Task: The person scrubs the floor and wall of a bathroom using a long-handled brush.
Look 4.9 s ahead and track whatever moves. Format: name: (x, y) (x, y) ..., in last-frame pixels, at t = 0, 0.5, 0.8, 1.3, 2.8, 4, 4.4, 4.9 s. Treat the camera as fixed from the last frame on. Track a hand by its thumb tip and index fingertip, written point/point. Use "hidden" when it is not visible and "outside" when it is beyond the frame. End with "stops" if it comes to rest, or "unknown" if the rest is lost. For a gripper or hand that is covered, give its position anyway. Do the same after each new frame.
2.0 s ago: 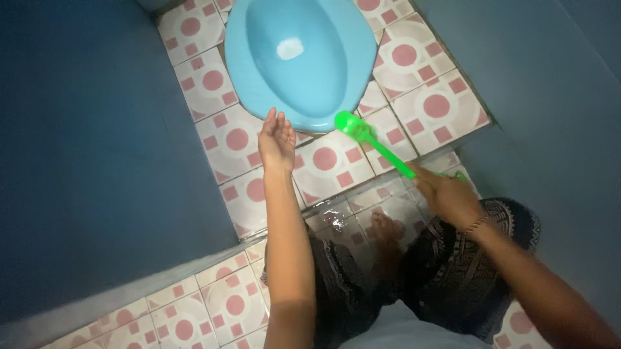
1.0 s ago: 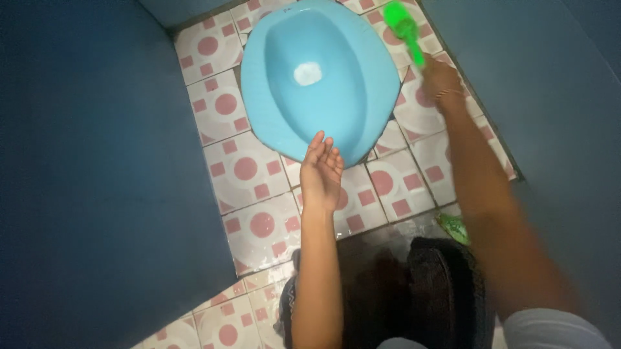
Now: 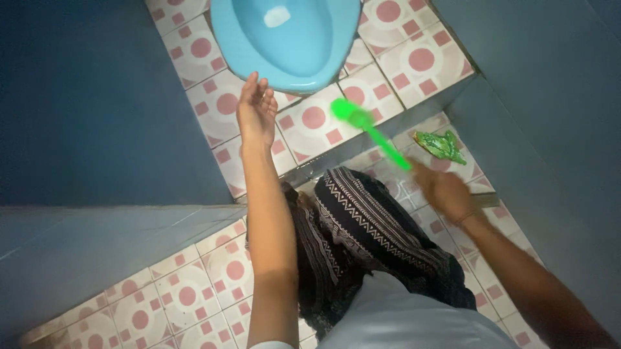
green long-handled brush: (373, 132) (411, 32) (390, 96) (242, 84) outside (239, 107) (274, 167) (262, 119)
left hand: (250, 83)/(254, 73) (231, 94)/(235, 80) (221, 98)/(222, 89) (205, 120)/(203, 109) (206, 118)/(207, 113) (203, 130)/(206, 122) (205, 136)/(205, 126) (207, 127)/(208, 118)
right hand: (414, 173)/(411, 159) (424, 72)/(424, 55) (424, 127)/(419, 117) (278, 100)/(266, 94) outside (280, 128)/(273, 119) (323, 204)/(311, 184) (301, 152)/(299, 142)

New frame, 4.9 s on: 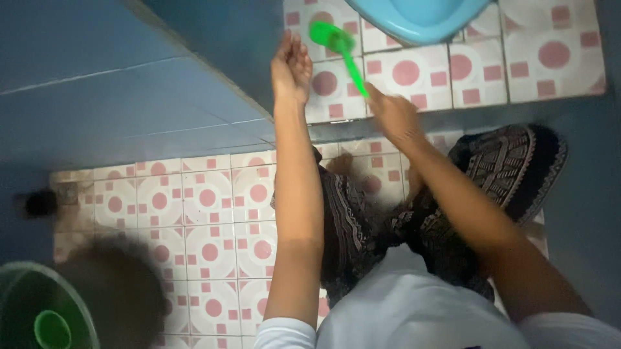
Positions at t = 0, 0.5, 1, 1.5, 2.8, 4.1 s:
green long-handled brush: (346, 54) (426, 88) (473, 112) (365, 116) outside (353, 94)
left hand: (285, 43)/(290, 33) (287, 34)/(290, 21) (289, 27)/(292, 14) (299, 18)/(301, 4) (377, 26)/(374, 20) (295, 45)/(295, 30)
right hand: (373, 106)/(374, 94) (425, 160)/(433, 141) (493, 177)/(497, 176) (400, 166)/(399, 139) outside (393, 140)/(387, 114)

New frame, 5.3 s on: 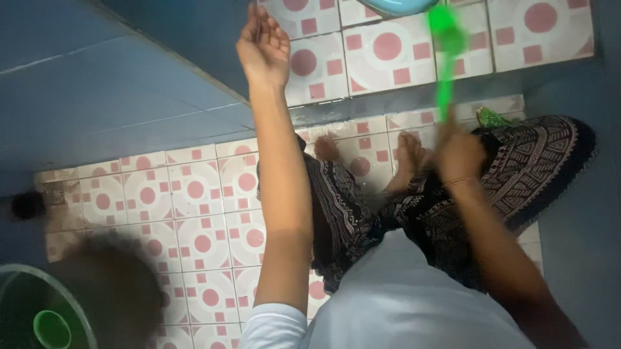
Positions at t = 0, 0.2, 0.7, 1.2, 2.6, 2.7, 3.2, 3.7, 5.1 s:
green long-handled brush: (448, 62) (346, 80) (450, 89) (358, 86) (407, 73) (351, 93) (503, 55) (435, 57) (384, 17)
left hand: (253, 19)/(252, 4) (250, 21)/(250, 5) (250, 18)/(250, 6) (255, 15)/outside (258, 9)/outside (254, 8)/outside (261, 2)/outside outside (262, 6)/outside
right hand: (433, 130)/(451, 102) (369, 144)/(372, 118) (460, 157)/(470, 139) (379, 147)/(384, 122) (425, 144)/(439, 128) (389, 155)/(395, 136) (504, 130)/(505, 133) (445, 125)/(451, 98) (426, 51)/(420, 18)

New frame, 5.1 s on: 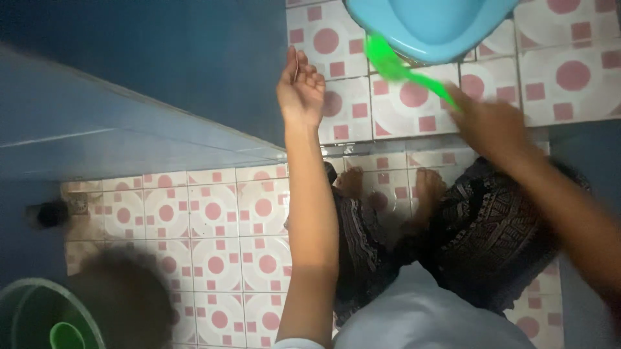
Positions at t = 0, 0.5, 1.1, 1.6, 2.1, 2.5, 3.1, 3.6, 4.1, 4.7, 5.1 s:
green long-handled brush: (409, 76) (343, 31) (330, 126) (363, 71) (390, 123) (398, 136) (497, 90) (365, 32) (496, 127) outside (470, 93)
left hand: (293, 59)/(295, 46) (296, 57)/(301, 46) (281, 62)/(285, 48) (288, 60)/(292, 45) (288, 57)/(293, 44) (299, 42)/(307, 30) (312, 39)/(317, 25) (295, 46)/(300, 31) (305, 48)/(310, 35) (325, 32)/(332, 21) (337, 27)/(345, 15)
right hand: (450, 111)/(445, 80) (369, 60)/(378, 57) (368, 167)/(372, 139) (399, 104)/(405, 81) (432, 160)/(438, 148) (442, 176)/(450, 152) (528, 143)/(538, 111) (400, 69)/(384, 45) (520, 194)/(538, 159) (530, 66)/(564, 31) (479, 155)/(506, 120)

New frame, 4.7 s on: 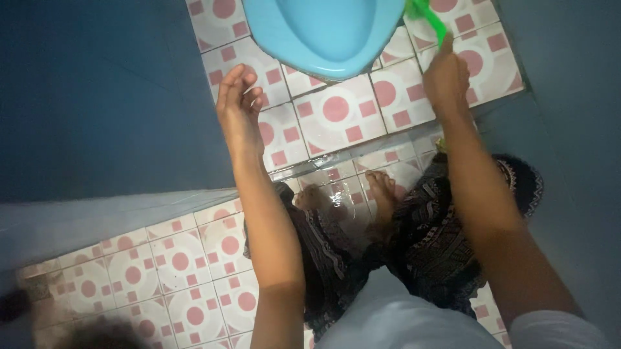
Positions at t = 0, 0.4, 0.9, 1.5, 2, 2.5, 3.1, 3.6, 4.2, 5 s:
green long-handled brush: (427, 14) (385, 103) outside outside (441, 39) outside (342, 34) (301, 37) (328, 51) outside
left hand: (237, 78)/(242, 67) (248, 71)/(254, 60) (249, 83)/(253, 76) (268, 76)/(273, 69) (269, 73)/(275, 64) (255, 84)/(261, 73) (225, 94)/(230, 85) (223, 95)/(228, 84) (234, 96)/(240, 84) (232, 91)/(236, 83)
right hand: (433, 69)/(451, 36) (408, 156)/(422, 121) (449, 32)/(458, 9) outside (478, 88)/(481, 58) (431, 32)/(437, 17) (369, 48)/(365, 32) (340, 63)/(330, 43) (364, 77)/(357, 55) outside

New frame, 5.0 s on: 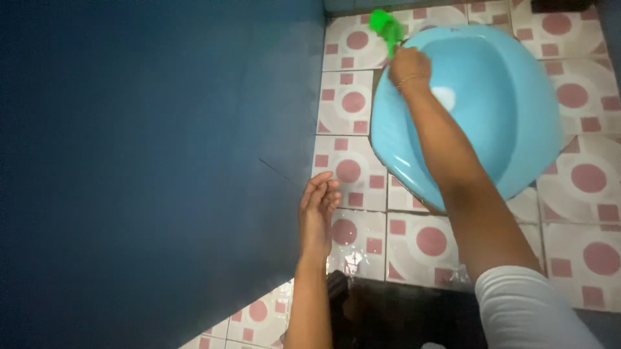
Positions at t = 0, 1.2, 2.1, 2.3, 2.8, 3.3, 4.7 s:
green long-handled brush: (390, 35) outside (579, 299) (612, 311) (585, 292) (590, 215) (384, 248)
left hand: (323, 183)/(330, 175) (373, 193)/(383, 182) (391, 194)/(402, 180) (384, 181)/(391, 172) (376, 188)/(386, 176) (377, 193)/(386, 179) (287, 166)/(295, 157)
right hand: (390, 61)/(394, 55) outside outside outside outside (579, 259)/(593, 242) (431, 328)/(418, 288)

